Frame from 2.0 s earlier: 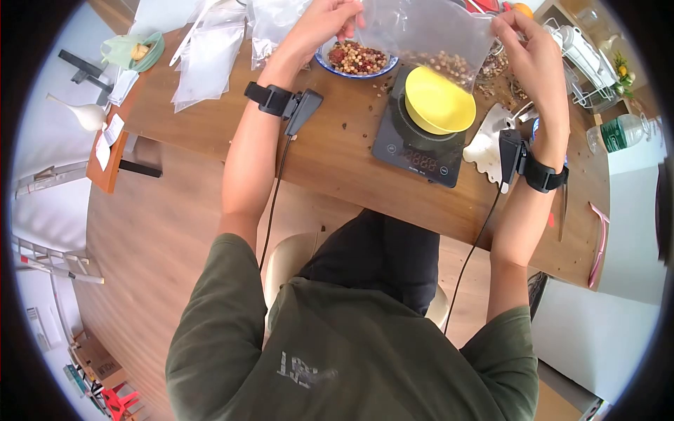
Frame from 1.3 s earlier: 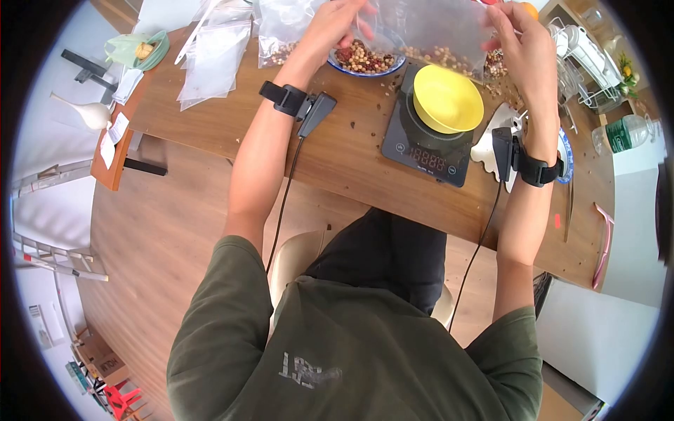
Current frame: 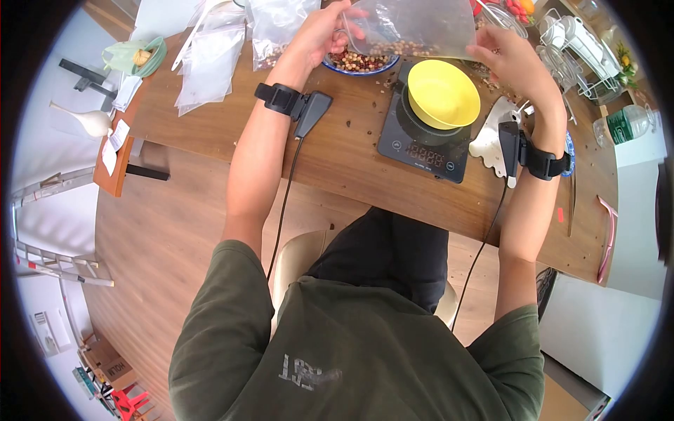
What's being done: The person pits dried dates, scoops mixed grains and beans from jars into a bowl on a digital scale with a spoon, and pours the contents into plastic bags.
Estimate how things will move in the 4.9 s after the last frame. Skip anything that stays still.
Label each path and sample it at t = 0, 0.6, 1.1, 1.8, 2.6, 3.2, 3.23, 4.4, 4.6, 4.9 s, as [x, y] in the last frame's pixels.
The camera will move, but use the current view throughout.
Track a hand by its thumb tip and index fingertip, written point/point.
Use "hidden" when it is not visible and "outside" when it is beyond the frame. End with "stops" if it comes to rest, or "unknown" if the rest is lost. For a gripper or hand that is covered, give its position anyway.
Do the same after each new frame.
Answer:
clear plastic zip bag: [411, 26] [406, 16] [407, 21] [423, 21] [436, 21] [512, 22] [522, 24] outside [297, 33] [263, 43]
left hand: [346, 1]/[361, 16] [333, 3]/[354, 11] [333, 2]/[347, 11] outside/[349, 6] outside/[351, 4] outside outside outside outside [216, 8]/[203, 5]
right hand: [475, 42]/[480, 50] [470, 9]/[477, 11] [471, 7]/[473, 6] [479, 1]/outside [484, 8]/[486, 11] [504, 29]/[503, 32] [506, 32]/[505, 35] [550, 60]/[550, 68] [551, 62]/[551, 70] [537, 58]/[541, 67]

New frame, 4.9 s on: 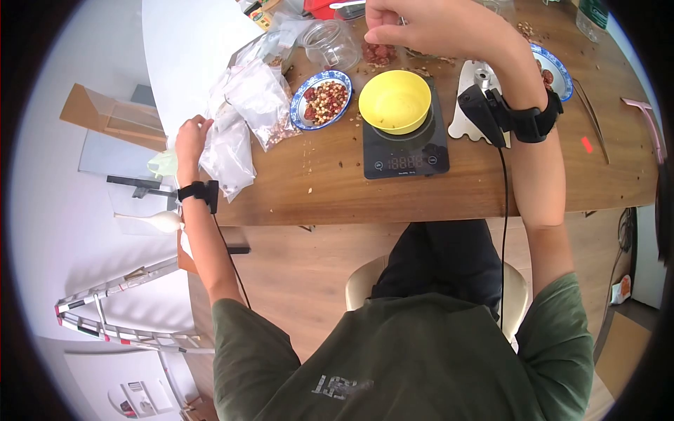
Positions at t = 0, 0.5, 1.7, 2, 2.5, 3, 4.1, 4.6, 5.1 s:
clear plastic zip bag: [225, 158] [238, 164] stops
clear plastic zip bag: [262, 103] [262, 103] [261, 104] [227, 107] [279, 57] [313, 48] [359, 62] [354, 59] [345, 54]
left hand: [211, 122]/[201, 123] [244, 147]/[217, 137] [239, 98]/[232, 97] [198, 94]/[191, 98] [214, 41]/[215, 50] [247, 51]/[254, 55] [284, 66]/[308, 85] [292, 77]/[312, 91] [288, 78]/[309, 88]
right hand: [379, 30]/[400, 29] [373, 34]/[394, 32] [373, 44]/[390, 40] [368, 54]/[384, 47] [354, 82]/[371, 76] [378, 42]/[396, 49] [361, 31]/[374, 31] [345, 31]/[358, 27] [371, 53]/[382, 51]

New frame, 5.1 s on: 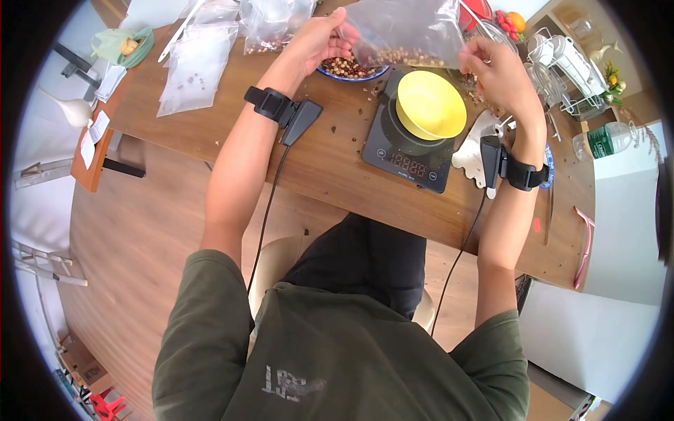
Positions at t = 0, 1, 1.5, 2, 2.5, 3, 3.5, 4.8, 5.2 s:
clear plastic zip bag: [405, 32] [404, 24] [407, 25] [414, 26] [428, 30] [467, 41] [487, 48] [549, 32] [237, 45]
left hand: [345, 10]/[354, 34] [332, 4]/[346, 26] [336, 6]/[345, 26] [347, 8]/[352, 29] [351, 11]/[368, 28] [351, 10]/[353, 27] [349, 7]/[368, 20] outside [183, 3]/outside
right hand: [460, 59]/[465, 64] [477, 21]/[477, 23] [478, 16]/[480, 17] [487, 21]/[491, 28] [493, 28]/[495, 34] [495, 23]/[496, 28] [494, 23]/[493, 28] [515, 66]/[519, 75] [515, 62]/[517, 68]

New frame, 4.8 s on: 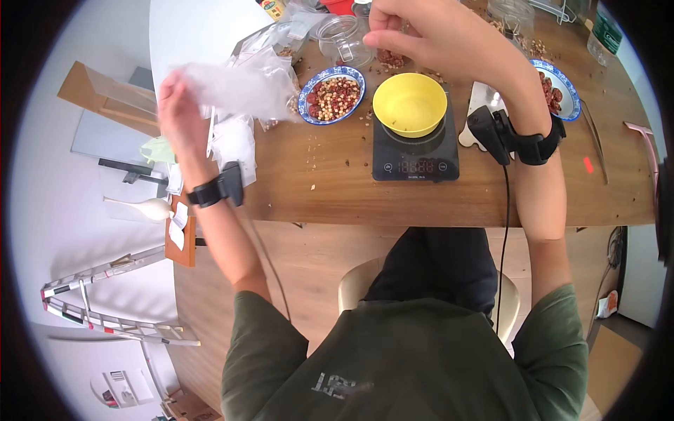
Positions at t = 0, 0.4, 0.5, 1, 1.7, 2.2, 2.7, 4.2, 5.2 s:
clear plastic zip bag: [240, 88] [226, 151] [230, 153] [238, 149] [236, 146] [246, 151] stops
clear plastic zip bag: [263, 91] [263, 91] [263, 91] [263, 91] [263, 91] [263, 91] [268, 88] [327, 40] [354, 59]
left hand: [181, 83]/[181, 70] [194, 121]/[202, 113] [204, 124]/[212, 116] [224, 127]/[221, 110] [254, 149]/[239, 135] [235, 108]/[218, 92] [249, 75]/[244, 69] [256, 27]/[266, 37] [311, 80]/[319, 86]
right hand: [382, 42]/[402, 41] [378, 39]/[396, 37] [375, 44]/[391, 40] [377, 45]/[396, 41] [373, 49]/[389, 45] [379, 47]/[395, 44] [385, 46]/[402, 43] [402, 35]/[417, 41] [381, 11]/[389, 9]

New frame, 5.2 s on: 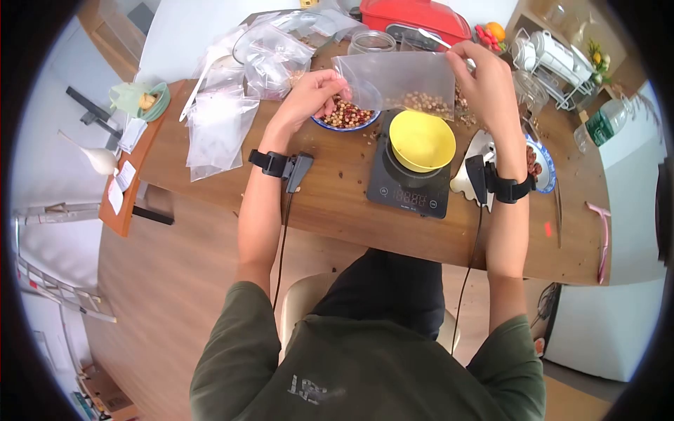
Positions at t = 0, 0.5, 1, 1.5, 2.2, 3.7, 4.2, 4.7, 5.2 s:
clear plastic zip bag: [398, 82] [372, 71] [361, 82] [369, 84] [354, 63] [339, 51] [338, 49] [336, 48] [357, 63]
left hand: [342, 81]/[345, 91] [332, 86]/[336, 98] [329, 90]/[334, 100] [330, 91]/[334, 102] [330, 90]/[334, 100] [323, 81]/[332, 91] [320, 73]/[325, 85] [322, 72]/[327, 86] [316, 61]/[324, 67]
right hand: [453, 57]/[457, 57] [412, 24]/[418, 26] [413, 40]/[417, 39] [426, 97]/[430, 99] [422, 52]/[428, 52] [404, 15]/[409, 13] [403, 19]/[410, 20] [403, 19]/[410, 20] [439, 82]/[444, 81]

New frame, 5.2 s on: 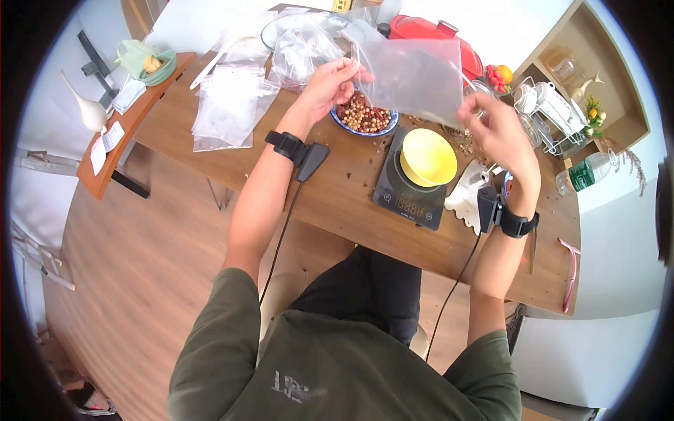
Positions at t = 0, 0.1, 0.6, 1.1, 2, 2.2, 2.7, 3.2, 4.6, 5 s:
clear plastic zip bag: [411, 78] [415, 86] [296, 54] [245, 98] [239, 106] stops
long metal tweezers: [534, 250] [534, 250] [534, 250] [534, 250] [534, 250] [534, 250] [534, 250] [534, 250] [475, 108] [384, 89]
left hand: [355, 64]/[360, 72] [358, 60]/[364, 68] outside [253, 60]/[257, 47] [341, 48]/[344, 49] [359, 50]/[366, 56] [361, 75]/[358, 91] [347, 60]/[356, 73] [336, 61]/[349, 72] [333, 60]/[346, 71]
right hand: [467, 111]/[469, 112] [468, 128]/[470, 129] [497, 135]/[499, 136] [506, 140]/[509, 142] [508, 134]/[509, 135] [515, 136]/[514, 138] [523, 139]/[522, 140] [563, 198]/[562, 199] [492, 120]/[496, 113] [399, 96]/[408, 90]

